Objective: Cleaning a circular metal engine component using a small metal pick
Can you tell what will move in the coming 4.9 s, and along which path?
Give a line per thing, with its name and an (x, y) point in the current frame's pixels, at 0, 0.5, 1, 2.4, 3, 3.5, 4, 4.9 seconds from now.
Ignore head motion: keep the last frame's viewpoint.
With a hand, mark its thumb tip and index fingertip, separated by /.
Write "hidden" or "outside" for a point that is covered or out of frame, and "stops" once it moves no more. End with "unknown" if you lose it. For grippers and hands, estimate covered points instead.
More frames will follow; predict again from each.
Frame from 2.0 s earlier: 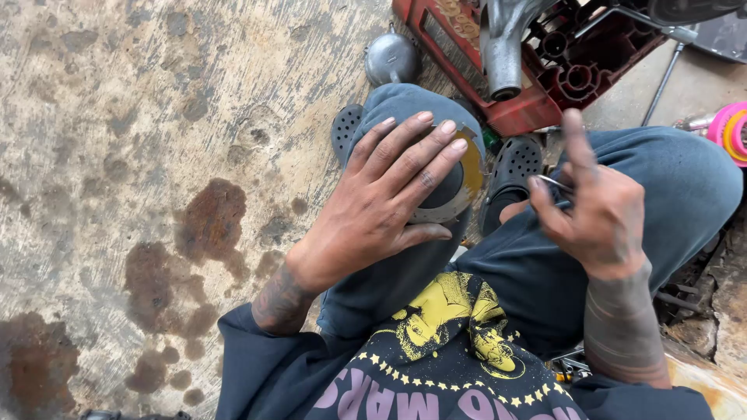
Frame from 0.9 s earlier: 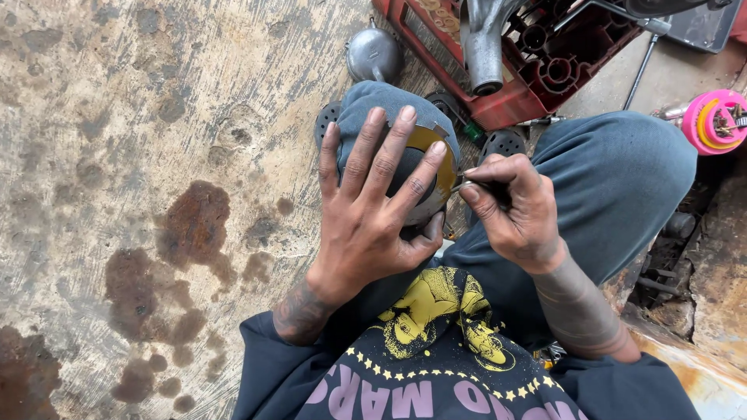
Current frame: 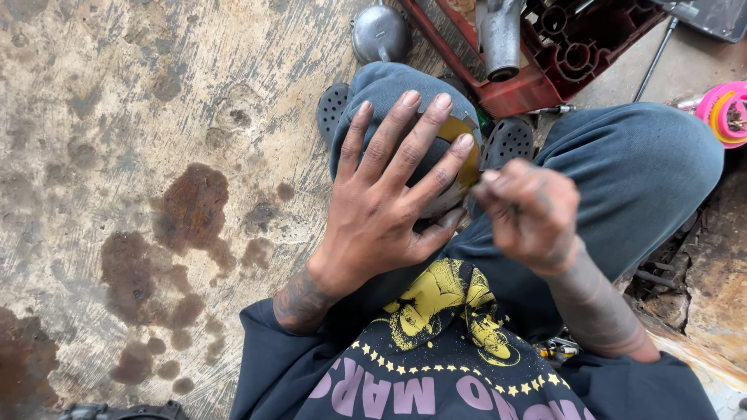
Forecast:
small metal pick: (480, 186) (473, 192) (480, 181) (487, 179) (489, 175) (485, 178) (477, 187) (468, 195)
right hand: (481, 192)/(489, 182) (470, 200)/(481, 195) (480, 187)/(487, 182) (482, 184)/(494, 181) (485, 178)/(498, 177) (483, 180)/(494, 180) (476, 193)/(484, 193) (469, 197)/(478, 190)

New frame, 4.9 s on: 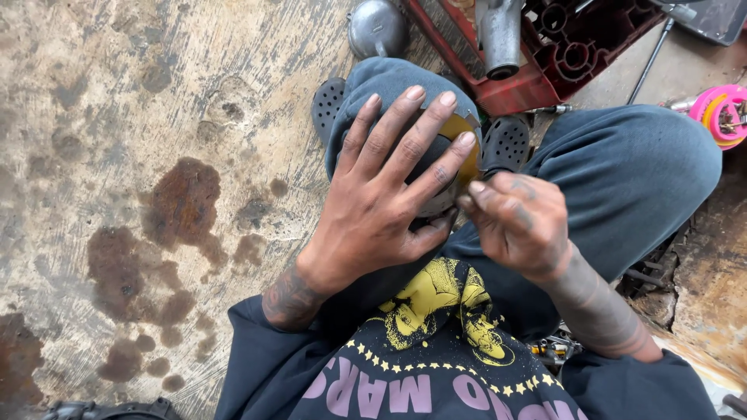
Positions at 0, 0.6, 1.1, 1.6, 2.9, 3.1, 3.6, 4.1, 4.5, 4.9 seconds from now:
small metal pick: (468, 194) (484, 179) (471, 191) (471, 192) (475, 190) (475, 191) (498, 184) (488, 175) (489, 176) (486, 182)
right hand: (469, 196)/(478, 189) (481, 182)/(493, 177) (469, 199)/(476, 193) (470, 200)/(476, 191) (472, 198)/(481, 190) (473, 199)/(483, 192) (496, 186)/(516, 185) (487, 180)/(500, 177) (488, 180)/(504, 183) (483, 186)/(500, 185)

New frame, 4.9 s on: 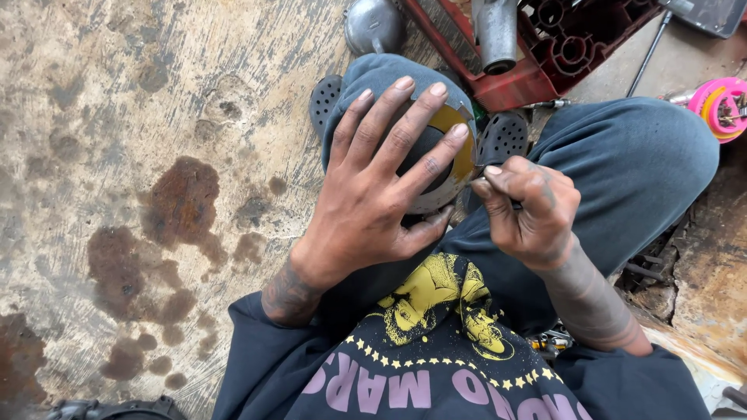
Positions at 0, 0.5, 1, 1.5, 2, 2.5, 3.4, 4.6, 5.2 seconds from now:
small metal pick: (481, 178) (484, 173) (469, 187) (472, 180) (479, 176) (465, 191) (462, 190) (483, 177) (542, 166)
right hand: (479, 183)/(495, 181) (481, 178)/(499, 177) (466, 194)/(480, 192) (469, 187)/(481, 184) (475, 184)/(489, 179) (462, 197)/(473, 188) (461, 197)/(468, 187) (480, 182)/(496, 180) (551, 166)/(569, 169)

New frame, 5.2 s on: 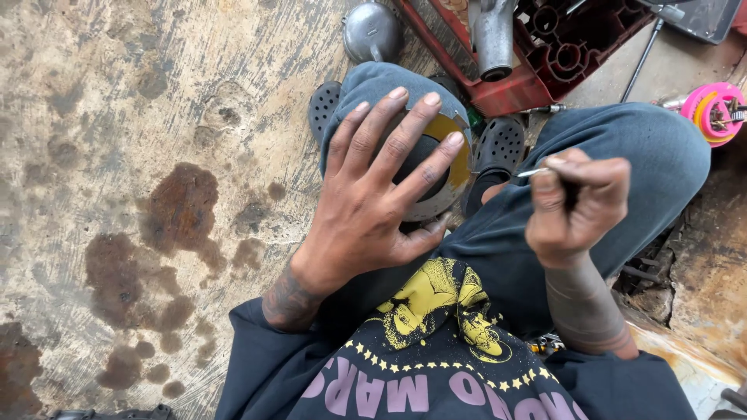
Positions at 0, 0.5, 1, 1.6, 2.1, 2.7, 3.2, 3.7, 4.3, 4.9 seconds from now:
metal ring plate with yellow residue: (418, 166) (407, 167) (413, 168) (416, 180) (411, 185) (408, 192) (414, 182) (434, 150) (432, 150) (399, 149)
small metal pick: (538, 171) (574, 167) (582, 179) (579, 184) (586, 188) (589, 195) (588, 182) (554, 146) (483, 109) (454, 120)
left hand: (459, 213)/(461, 138) (466, 208)/(443, 110) (487, 187)/(447, 111) (469, 157)/(447, 131) (467, 201)/(450, 129) (466, 208)/(446, 138) (468, 232)/(447, 117) (463, 205)/(452, 86) (482, 204)/(464, 90) (444, 200)/(414, 95)
right hand: (547, 171)/(564, 175) (583, 166)/(598, 169) (592, 179)/(601, 179) (588, 185)/(598, 182) (597, 191)/(608, 188) (600, 197)/(607, 193) (601, 183)/(609, 179) (564, 148)/(570, 138) (486, 122)/(484, 103) (459, 123)/(467, 106)

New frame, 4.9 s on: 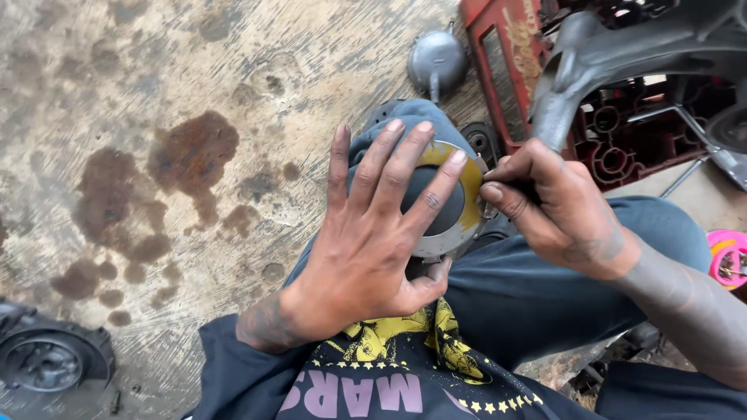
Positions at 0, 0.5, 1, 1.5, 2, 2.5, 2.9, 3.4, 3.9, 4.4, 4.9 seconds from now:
metal ring plate with yellow residue: (427, 199) (439, 215) (532, 233) outside (656, 135) (632, 126) (617, 151) (591, 156) (590, 153) (569, 152) (581, 143)
small metal pick: (487, 187) (483, 195) (527, 198) (681, 203) (702, 200) (619, 188) (612, 195) (616, 202) (588, 209) (586, 198) (604, 187)
left hand: (450, 263)/(461, 158) (457, 282)/(408, 171) (552, 286)/(490, 130) outside (660, 192)/(642, 21) (619, 167)/(633, 34) (549, 111)/(641, 45) (532, 114)/(626, 68) (530, 121)/(619, 66) (509, 117)/(590, 72) (509, 127)/(601, 61)
right hand: (490, 192)/(504, 178) (488, 191)/(499, 184) (534, 194)/(526, 193) (700, 206)/(697, 193) (717, 203)/(721, 201) (637, 190)/(644, 184) (627, 197)/(637, 195) (605, 208)/(642, 213) (586, 215)/(616, 219) (588, 202)/(618, 214) (608, 190)/(633, 205)

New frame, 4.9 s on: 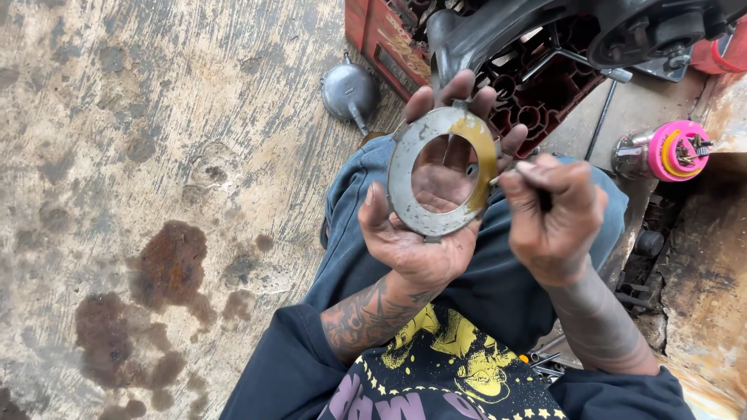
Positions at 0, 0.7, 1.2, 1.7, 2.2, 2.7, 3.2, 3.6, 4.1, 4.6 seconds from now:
small metal pick: (504, 176) (494, 190) (487, 192) (504, 171) (498, 177) (479, 201) (478, 204) (486, 201) (485, 196) (502, 174)
left hand: (377, 186)/(428, 98) (375, 180)/(427, 95) (369, 174)/(422, 92) (375, 175)/(431, 94) (372, 178)/(424, 94) (367, 176)/(421, 93) (366, 169)/(422, 92) stops
right hand: (508, 177)/(533, 182) (497, 196)/(519, 194) (485, 197)/(513, 195) (505, 171)/(533, 181) (496, 182)/(525, 183) (475, 203)/(504, 208) (476, 207)/(499, 206) (483, 204)/(511, 210) (480, 198)/(511, 205) (504, 172)/(532, 184)

